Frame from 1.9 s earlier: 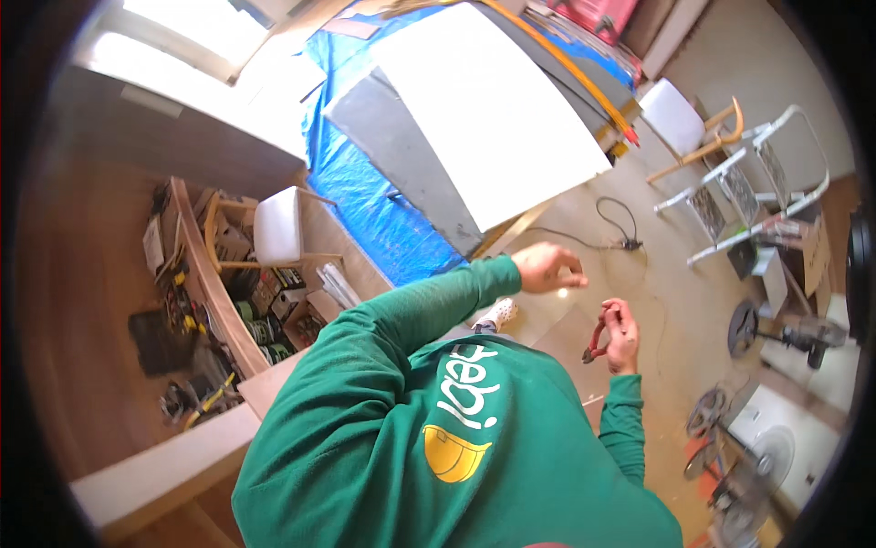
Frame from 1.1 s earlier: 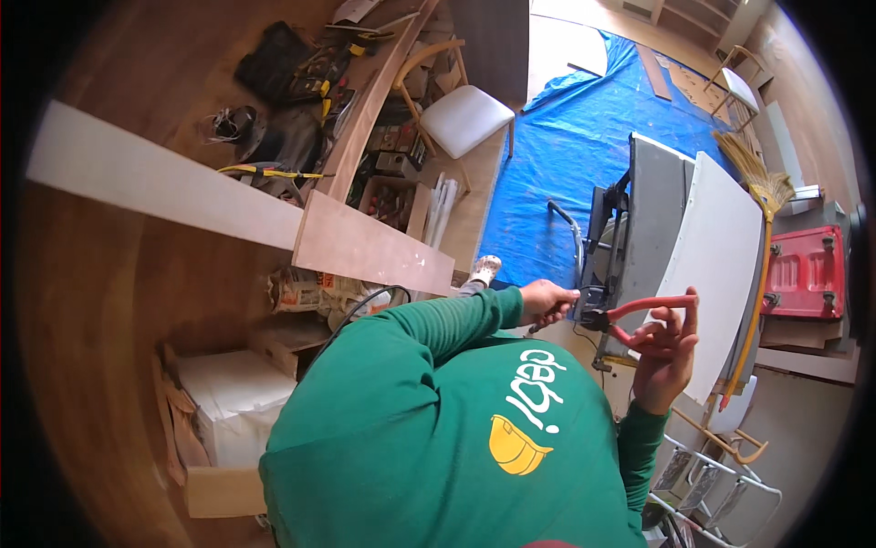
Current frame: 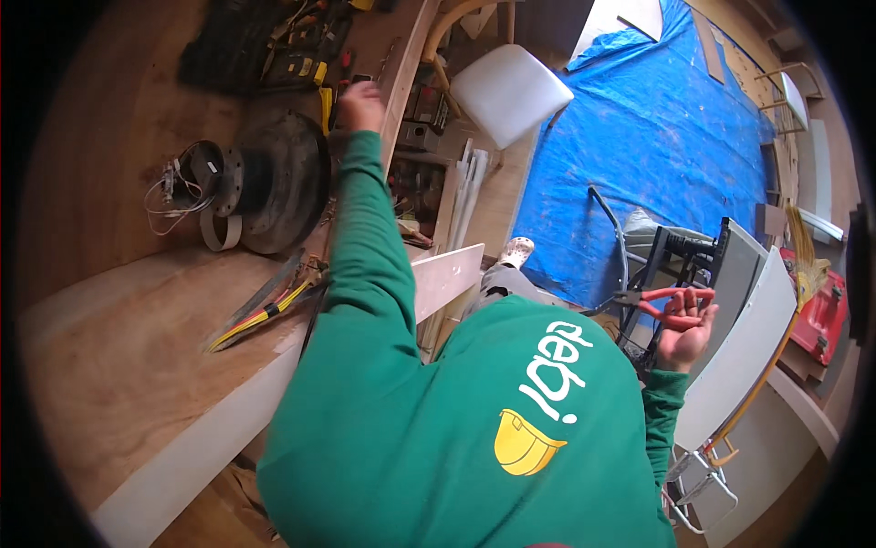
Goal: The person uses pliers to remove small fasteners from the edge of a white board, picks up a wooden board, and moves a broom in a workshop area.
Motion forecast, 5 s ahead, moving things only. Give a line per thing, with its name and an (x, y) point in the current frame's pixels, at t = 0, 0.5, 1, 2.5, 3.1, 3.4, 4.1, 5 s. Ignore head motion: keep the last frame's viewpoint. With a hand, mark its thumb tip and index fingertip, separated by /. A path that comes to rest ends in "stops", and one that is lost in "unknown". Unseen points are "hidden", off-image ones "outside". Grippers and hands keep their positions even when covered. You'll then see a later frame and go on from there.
red-handled pliers: (661, 304) (659, 304) (663, 305) (685, 291) (708, 281) (658, 297) (656, 270) (659, 291)
left hand: (385, 98)/(391, 87) (272, 102)/(311, 103) (236, 115)/(292, 123) (647, 132)/(616, 190) (627, 110)/(592, 151) (592, 78)/(581, 147) (557, 84)/(563, 159) (539, 105)/(543, 175)
right hand: (718, 315)/(710, 295) (714, 312)/(706, 294) (710, 306)/(706, 284) (678, 267)/(685, 263) (698, 256)/(699, 258) (643, 278)/(672, 233) (645, 243)/(657, 246) (649, 278)/(656, 269)

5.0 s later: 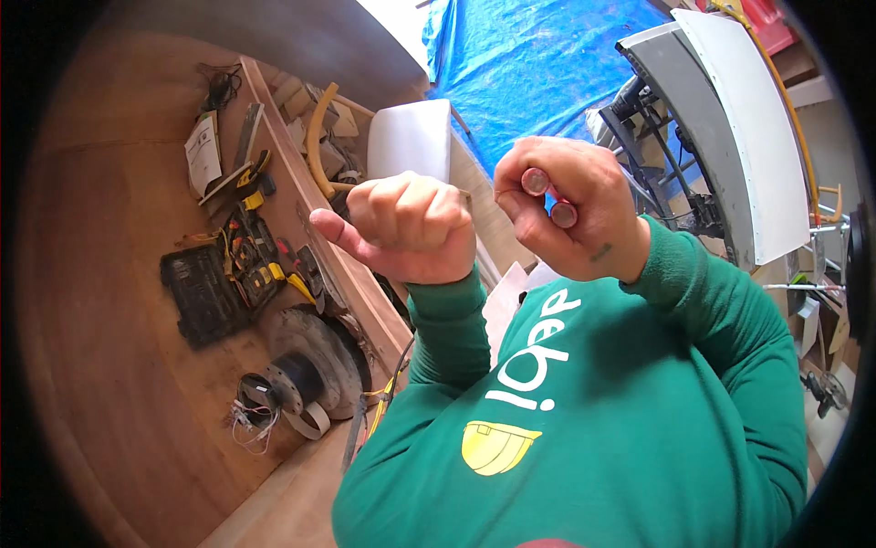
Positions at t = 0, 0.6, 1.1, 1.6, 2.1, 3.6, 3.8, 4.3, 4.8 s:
red-handled pliers: (549, 199) (514, 141) hidden hidden hidden hidden hidden hidden hidden
white board: (757, 130) (757, 130) (757, 130) (757, 130) (757, 130) (770, 150) (769, 141) (653, 431) (554, 462)
straw broom with orange handle: (790, 96) (790, 96) (790, 96) (790, 96) (790, 96) (790, 96) (790, 96) (784, 85) (772, 71)
left hand: (313, 213)/(375, 239) (534, 166)/(505, 156) (305, 192)/(291, 200) (289, 195)/(274, 198) (714, 189)/(706, 167) (731, 172)/(717, 181) (713, 150)/(714, 159) (672, 335)/(681, 326) (630, 392)/(640, 385)
right hand: (531, 200)/(518, 191) (588, 91)/(564, 83) (671, 241)/(666, 216) (711, 261)/(712, 256) (796, 177)/(800, 183) (822, 212)/(813, 202) (831, 248)/(822, 223) (801, 161)/(807, 149) (810, 162)/(809, 159)

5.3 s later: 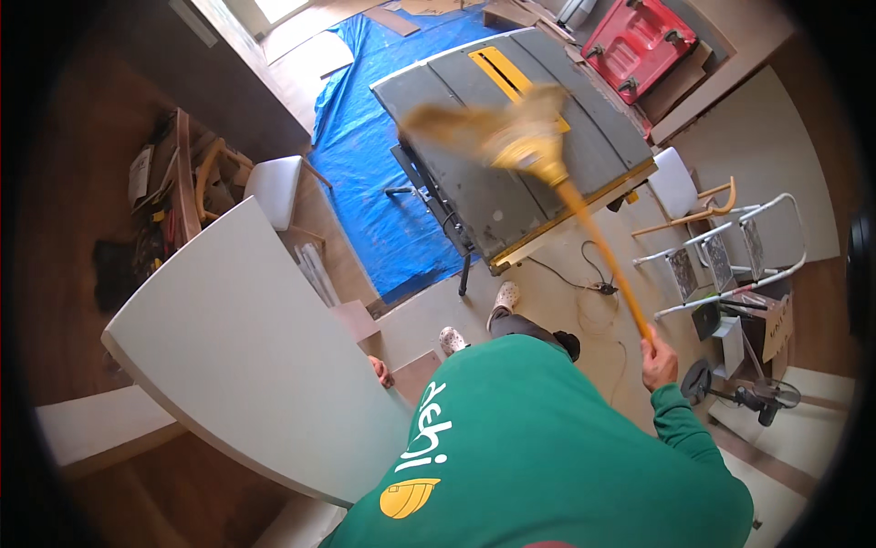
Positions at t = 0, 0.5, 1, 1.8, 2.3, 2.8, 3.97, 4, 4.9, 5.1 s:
white board: (253, 356) (253, 380) (249, 383) (283, 323) (282, 358) (291, 380) (329, 295) (340, 285) (331, 350) (344, 361)
straw broom with orange handle: (575, 205) (594, 90) (402, 166) (708, 284) (610, 137) (483, 117) (384, 134) (407, 128) (440, 124) (397, 126)
left hand: (360, 390)/(373, 388) (354, 399)/(366, 398) (358, 400)/(372, 398) (360, 390)/(376, 390) (360, 394)/(376, 392) (353, 399)/(369, 393) (319, 369)/(320, 360) (319, 366)/(326, 356) (357, 394)/(363, 389) (376, 392)/(384, 390)
right hand: (646, 341)/(652, 324) (645, 210)/(645, 204) (560, 256)/(556, 238) (681, 407)/(679, 407) (657, 320)/(658, 307) (585, 278)/(579, 276) (506, 249)/(505, 262) (509, 249)/(510, 264) (479, 234)/(478, 222) (452, 223)/(443, 204)

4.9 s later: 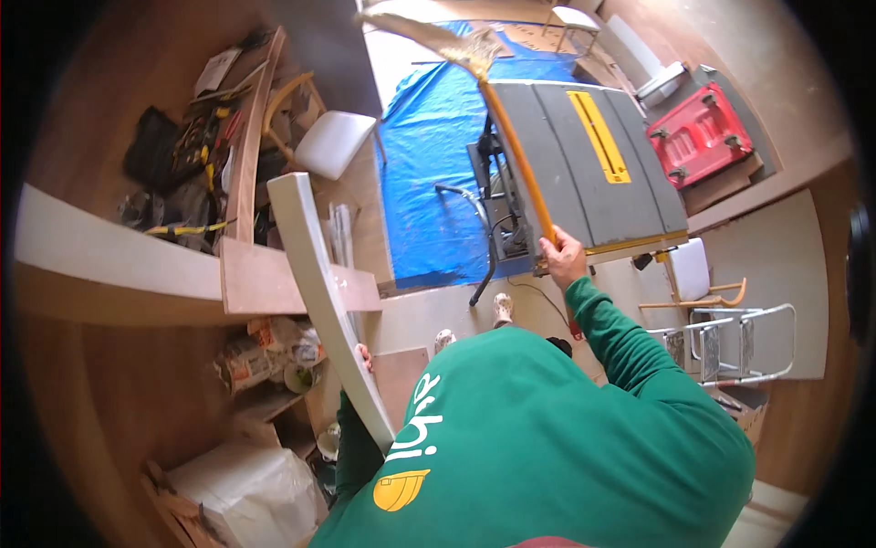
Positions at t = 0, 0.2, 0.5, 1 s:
white board: (326, 308) (337, 324) (397, 339) (401, 437)
straw broom with orange handle: (506, 130) (466, 116) (420, 201) (350, 406)
left hand: (338, 363)/(345, 360) (359, 366)/(367, 366) (380, 398)/(405, 400) (446, 463)/(457, 449)
right hand: (523, 235)/(523, 225) (506, 215)/(501, 196) (443, 218)/(430, 214) (332, 379)/(341, 391)

